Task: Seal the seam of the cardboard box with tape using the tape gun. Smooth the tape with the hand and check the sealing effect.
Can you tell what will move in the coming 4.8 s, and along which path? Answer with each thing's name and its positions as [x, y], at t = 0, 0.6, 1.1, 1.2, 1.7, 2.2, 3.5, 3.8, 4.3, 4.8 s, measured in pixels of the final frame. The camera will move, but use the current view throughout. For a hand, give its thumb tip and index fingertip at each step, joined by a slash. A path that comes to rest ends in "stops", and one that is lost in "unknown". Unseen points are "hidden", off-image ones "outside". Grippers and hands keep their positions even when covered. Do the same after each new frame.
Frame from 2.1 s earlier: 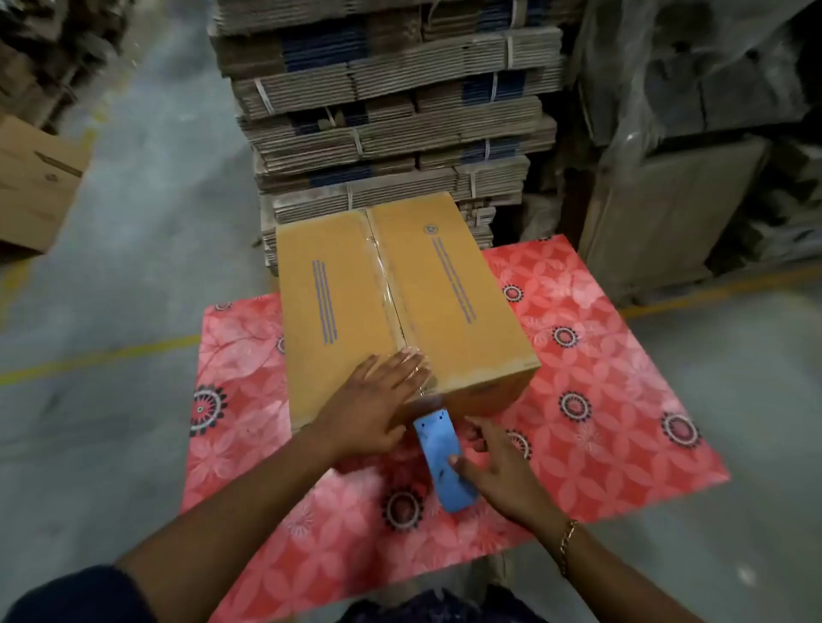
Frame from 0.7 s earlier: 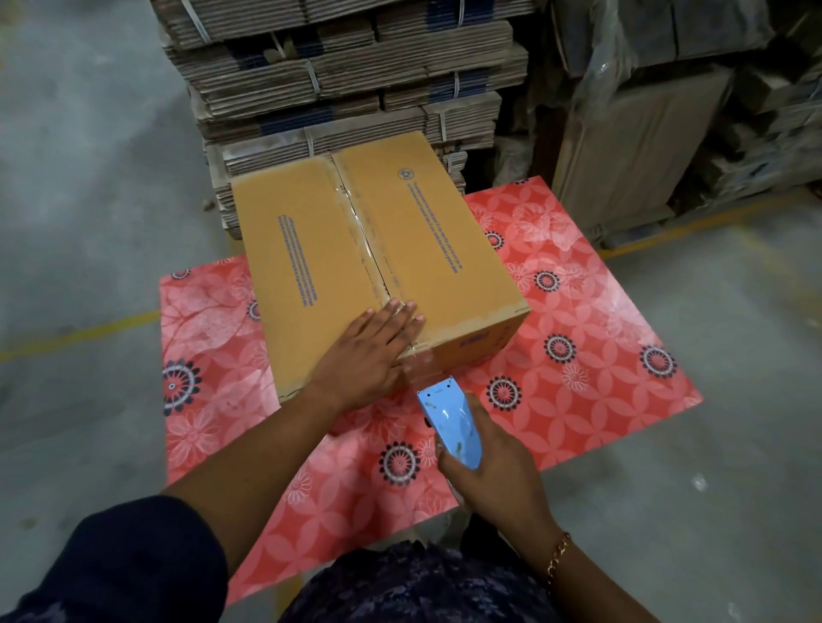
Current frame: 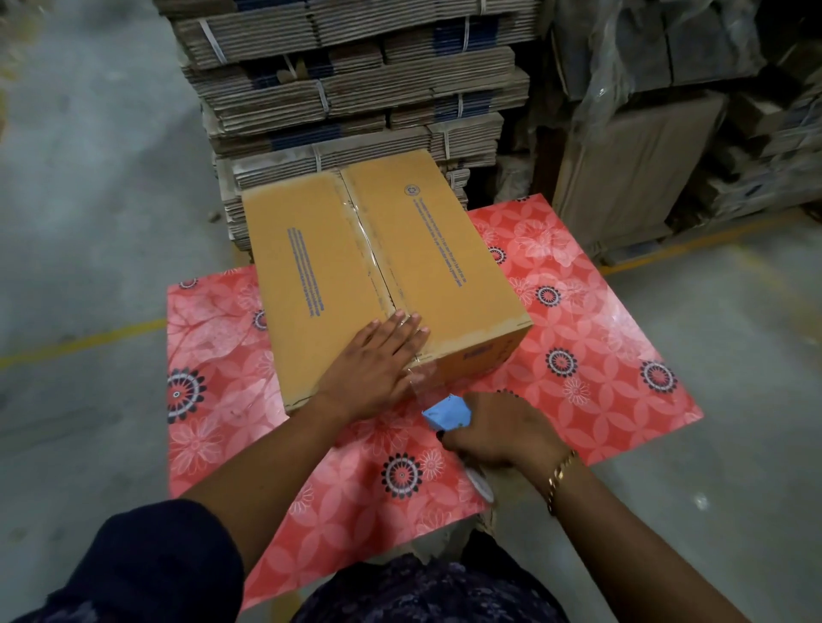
blue tape gun with tape roll: [460, 434] [445, 474] [456, 456] [458, 454] stops
left hand: [417, 371]/[420, 326] [416, 371]/[420, 326] [419, 370]/[421, 326] [421, 370]/[421, 325] [417, 370]/[421, 325] [416, 399]/[406, 401] [412, 374]/[413, 397] [408, 378]/[408, 393] [419, 376]/[394, 338] [417, 364]/[392, 335]
right hand: [442, 438]/[464, 422] [455, 497]/[436, 443] [466, 493]/[452, 451] [463, 463]/[462, 438] [440, 384]/[440, 387] [437, 379]/[439, 383] [456, 378]/[469, 399] [430, 361]/[436, 307] stops

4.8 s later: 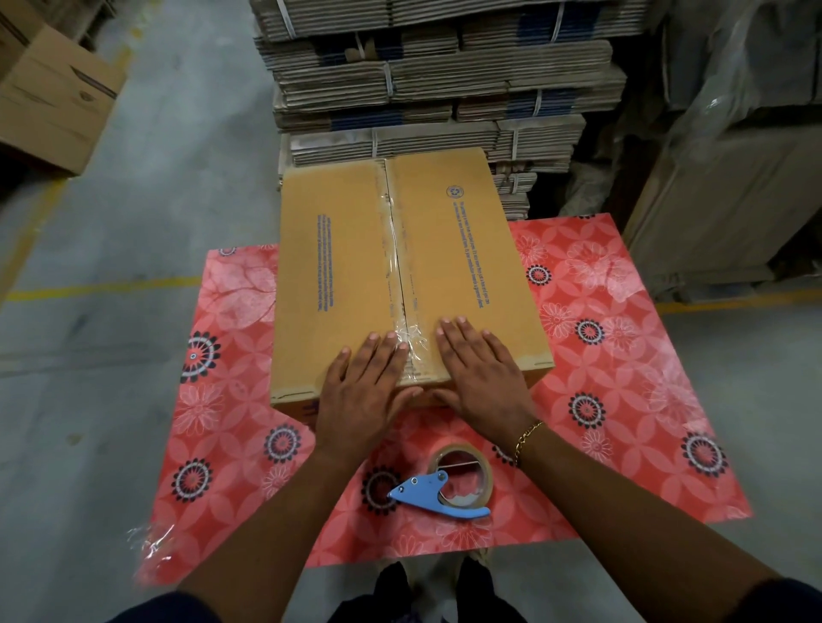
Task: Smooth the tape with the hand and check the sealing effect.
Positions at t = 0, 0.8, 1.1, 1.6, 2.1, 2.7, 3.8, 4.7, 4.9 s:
brown cardboard box: [402, 276] [402, 276] [402, 276] [402, 276] [402, 276] [401, 278] [285, 285] stops
left hand: [413, 384]/[396, 346] [415, 388]/[397, 346] [405, 393]/[395, 345] [406, 395]/[395, 348] [396, 400]/[394, 345] [304, 346]/[284, 347] [193, 358]/[176, 355] [407, 468]/[401, 471] [389, 431]/[395, 451]
right hand: [432, 387]/[445, 328] [431, 392]/[443, 331] [442, 399]/[443, 332] [439, 396]/[442, 334] [435, 395]/[440, 335] [503, 325]/[514, 324] [394, 326]/[417, 325] [477, 482]/[497, 487] [481, 456]/[496, 460]

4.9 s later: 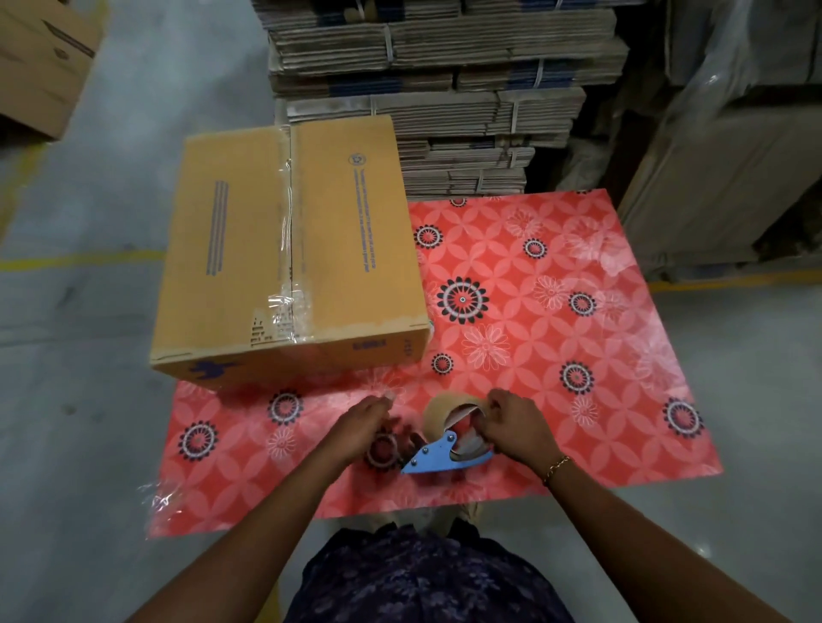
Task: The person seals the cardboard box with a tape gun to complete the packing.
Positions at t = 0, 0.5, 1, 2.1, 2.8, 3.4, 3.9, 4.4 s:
blue tape gun with tape roll: [450, 435] [416, 302] [332, 195] [343, 208] [369, 262] [371, 274] stops
left hand: [391, 394]/[396, 413] [402, 294]/[451, 312] [312, 187]/[363, 200] [302, 196]/[373, 210] [358, 263]/[364, 269] [334, 312]/[337, 296] [377, 358]/[375, 354] [370, 358]/[369, 357]
right hand: [478, 417]/[492, 421] [434, 252]/[427, 232] [407, 283]/[409, 296] [378, 282]/[392, 315] [392, 341]/[401, 366] [389, 349]/[389, 367] [390, 346]/[394, 367] [412, 345]/[408, 354]

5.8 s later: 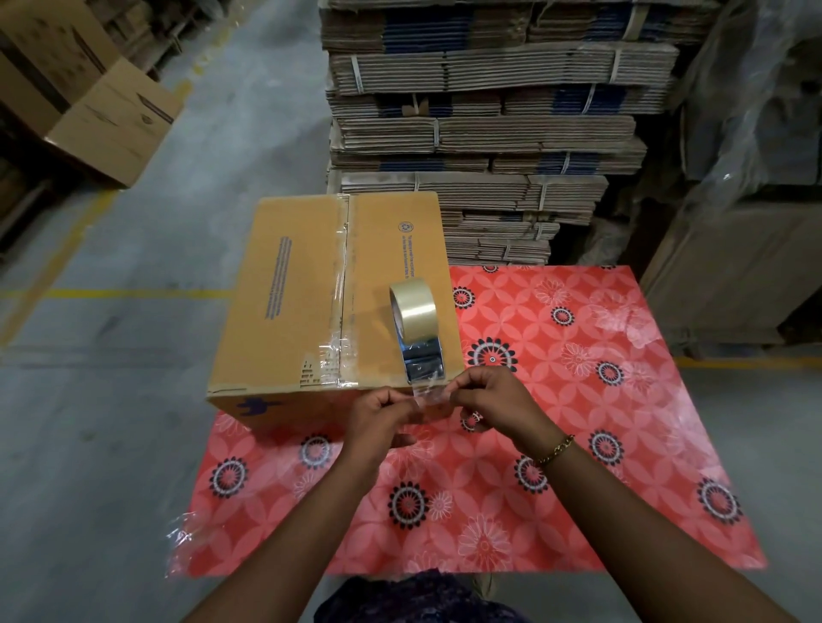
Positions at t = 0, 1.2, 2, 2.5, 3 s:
blue tape gun with tape roll: [417, 329] [417, 329] [417, 329] [416, 328] [464, 328]
left hand: [421, 402]/[417, 407] [428, 400]/[407, 390] [410, 409]/[416, 413] [394, 406]/[399, 413] [411, 340]/[421, 343]
right hand: [450, 396]/[447, 398] [432, 393]/[437, 409] [465, 398]/[450, 410] [389, 302]/[436, 295] [488, 312]/[478, 325]

